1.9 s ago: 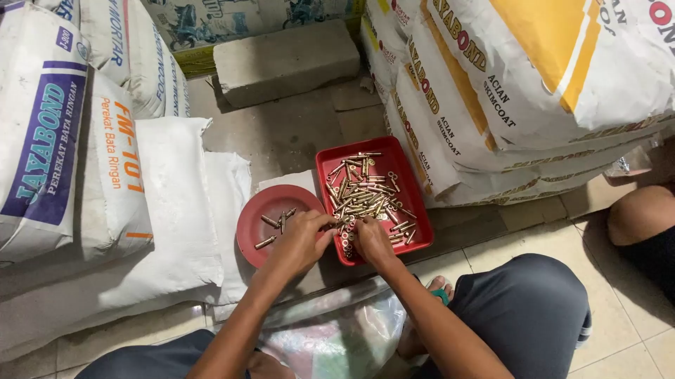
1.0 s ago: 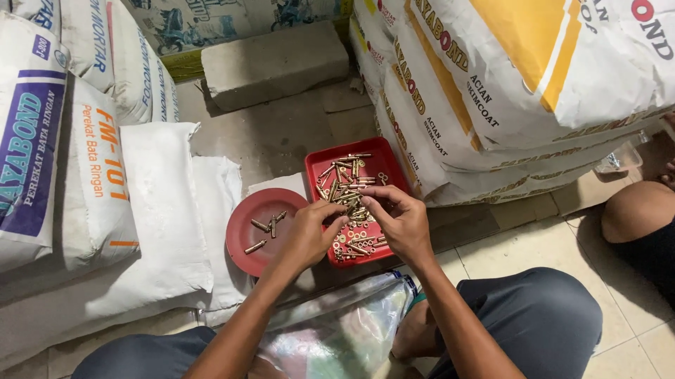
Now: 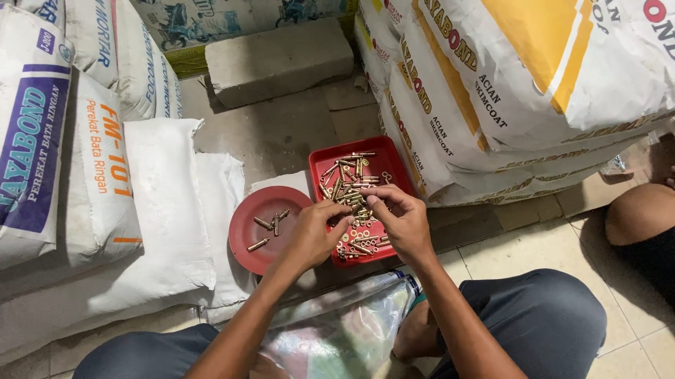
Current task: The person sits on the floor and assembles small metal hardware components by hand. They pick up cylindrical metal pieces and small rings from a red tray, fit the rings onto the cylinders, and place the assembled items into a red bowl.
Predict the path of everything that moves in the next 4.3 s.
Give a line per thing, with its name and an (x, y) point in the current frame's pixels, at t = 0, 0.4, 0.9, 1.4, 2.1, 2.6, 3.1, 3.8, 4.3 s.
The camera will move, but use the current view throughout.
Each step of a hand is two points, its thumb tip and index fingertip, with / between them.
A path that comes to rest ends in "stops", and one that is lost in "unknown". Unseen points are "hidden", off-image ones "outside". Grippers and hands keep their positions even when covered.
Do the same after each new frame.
small metal nut: (366, 198) (366, 201) (367, 203) (369, 208) (373, 209) stops
right hand: (369, 199)/(362, 191) (366, 202)/(364, 195) (373, 208)/(367, 195) (375, 208)/(375, 204) (380, 211)/(373, 203) (381, 218)/(374, 203) (380, 220)/(373, 207) (376, 223)/(369, 210) (381, 202)/(381, 227)

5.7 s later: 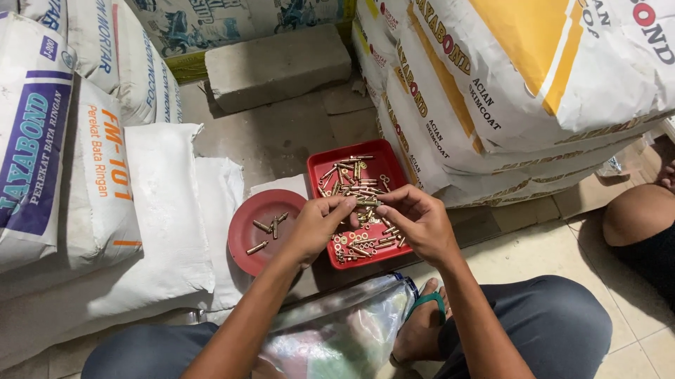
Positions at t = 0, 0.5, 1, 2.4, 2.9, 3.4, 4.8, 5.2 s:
brass sleeve anchor bolt: (365, 203) (356, 207) (307, 254) (293, 237) stops
brass sleeve anchor bolt: hidden hidden hidden hidden (358, 189) (355, 192) (345, 210) (343, 213)
small metal nut: (379, 203) (370, 207) (319, 252) hidden hidden hidden hidden hidden
left hand: (351, 201)/(360, 211) (345, 211)/(351, 204) (296, 264)/(299, 252) (363, 225)/(362, 212) (351, 199)/(354, 192) (338, 187)/(334, 179) (349, 220)/(349, 212) (324, 215)/(328, 214)
right hand: (381, 212)/(380, 197) (372, 208)/(372, 207) (318, 254)/(317, 250) (387, 209)/(385, 204) (348, 209)/(348, 194) (364, 200)/(371, 179) (350, 203)/(344, 196) (323, 239)/(332, 195)

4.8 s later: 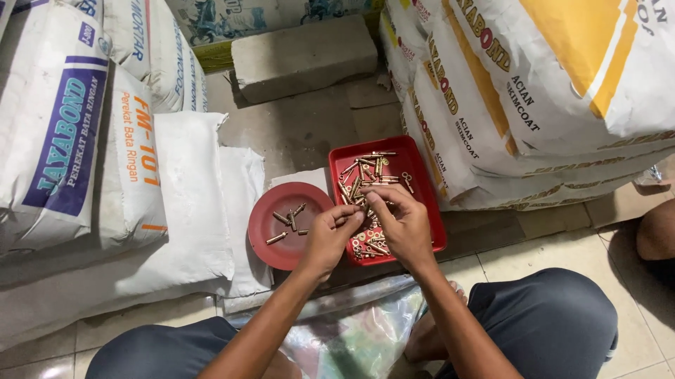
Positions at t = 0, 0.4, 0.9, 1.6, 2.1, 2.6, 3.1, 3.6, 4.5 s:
brass sleeve anchor bolt: (362, 205) (359, 208) (355, 212) (349, 206) (350, 204) (352, 219) (354, 221) (349, 221) (372, 208)
left hand: (364, 216)/(364, 208) (340, 209)/(343, 208) (360, 214)/(366, 215) (347, 210)/(343, 205) (345, 215)/(349, 207) (342, 225)/(345, 218) (342, 229)/(345, 221) (338, 229)/(341, 221) (366, 219)/(368, 209)
right hand: (368, 198)/(362, 191) (340, 233)/(351, 190) (305, 351)/(325, 246) (382, 233)/(388, 229) (388, 233)/(390, 233) (390, 235)/(390, 230) (385, 234)/(391, 236) (386, 235)/(386, 232) (384, 198)/(380, 190)

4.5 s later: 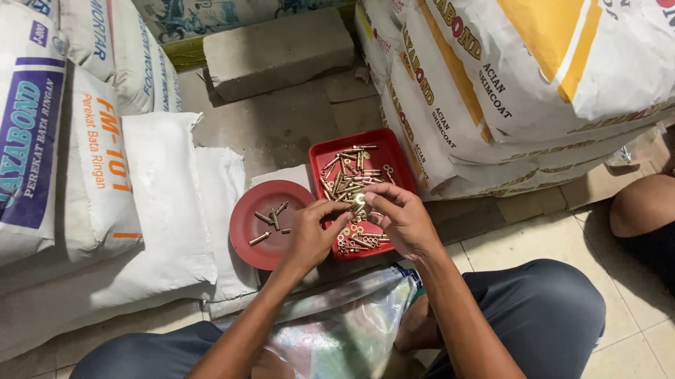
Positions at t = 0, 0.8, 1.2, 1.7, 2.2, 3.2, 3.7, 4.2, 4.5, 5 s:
brass sleeve anchor bolt: (354, 206) (339, 212) (341, 218) (339, 223) (340, 216) (346, 210) (350, 212) stops
small metal nut: hidden hidden hidden hidden (357, 196) (353, 207) (358, 209) (363, 211) stops
left hand: (349, 218)/(351, 208) (335, 222)/(336, 214) (329, 229)/(333, 220) (328, 235)/(330, 226) (330, 230)/(332, 220) (333, 223)/(337, 213) (337, 224)/(341, 215) stops
right hand: (365, 196)/(361, 188) (406, 216)/(406, 214) (385, 218)/(387, 214) (372, 224)/(373, 220) (358, 201)/(358, 189) (357, 208)/(357, 203) (379, 200)/(375, 217) (371, 220)/(361, 197) (373, 198)/(375, 221) (363, 224)/(355, 211)

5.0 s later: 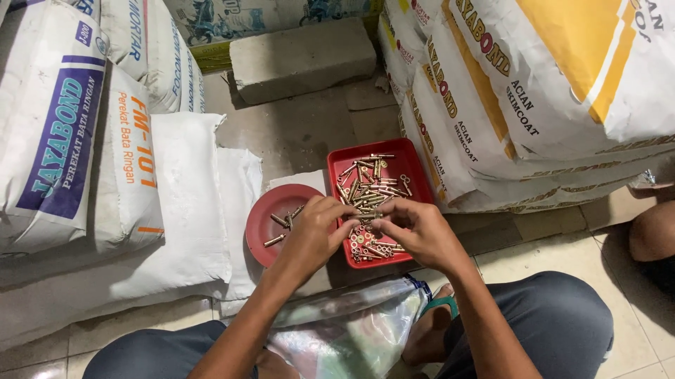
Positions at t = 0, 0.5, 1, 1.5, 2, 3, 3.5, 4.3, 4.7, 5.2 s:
brass sleeve anchor bolt: (366, 216) (371, 212) (368, 215) (362, 208) (335, 216) (288, 225) stops
small metal nut: (378, 217) (385, 215) (383, 218) (377, 210) (346, 217) hidden hidden hidden hidden hidden
left hand: (354, 226)/(357, 215) (359, 207)/(365, 212) (365, 218)/(367, 211) (353, 211)/(359, 201) (319, 214)/(327, 211) (358, 249)/(361, 241) (363, 234)/(363, 228) (348, 191)/(351, 188) (355, 197)/(365, 199) (358, 199)/(370, 205)
right hand: (379, 227)/(372, 214) (382, 225)/(378, 210) (381, 221)/(376, 220) (374, 214)/(370, 203) (346, 214)/(347, 219) (383, 245)/(381, 245) (381, 235)/(381, 235) (375, 205)/(373, 194) (361, 212)/(365, 204) (372, 212)/(371, 206)

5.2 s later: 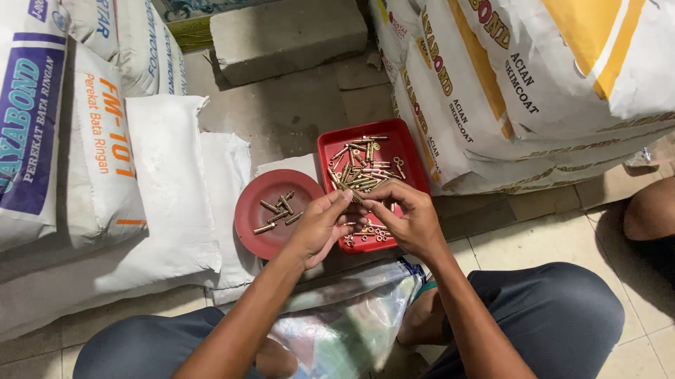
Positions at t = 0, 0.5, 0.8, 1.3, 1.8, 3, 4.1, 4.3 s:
brass sleeve anchor bolt: (353, 195) (347, 193) (342, 189) (336, 190) (339, 187) (336, 179) (343, 185) (344, 184)
small brass washer: hidden hidden hidden hidden (383, 205) (366, 193) (368, 200) (368, 200)
left hand: (349, 191)/(362, 197) (354, 200)/(355, 198) (347, 199)/(349, 193) (340, 194)/(343, 190) (340, 193)/(343, 189) (333, 178)/(344, 176) (344, 182)/(347, 179) (343, 182)/(347, 180)
right hand: (364, 205)/(363, 199) (380, 225)/(380, 221) (379, 232)/(380, 227) (377, 237)/(378, 233) (381, 211)/(381, 207) (369, 203)/(367, 186) (371, 206)/(369, 200) (373, 207)/(369, 199)

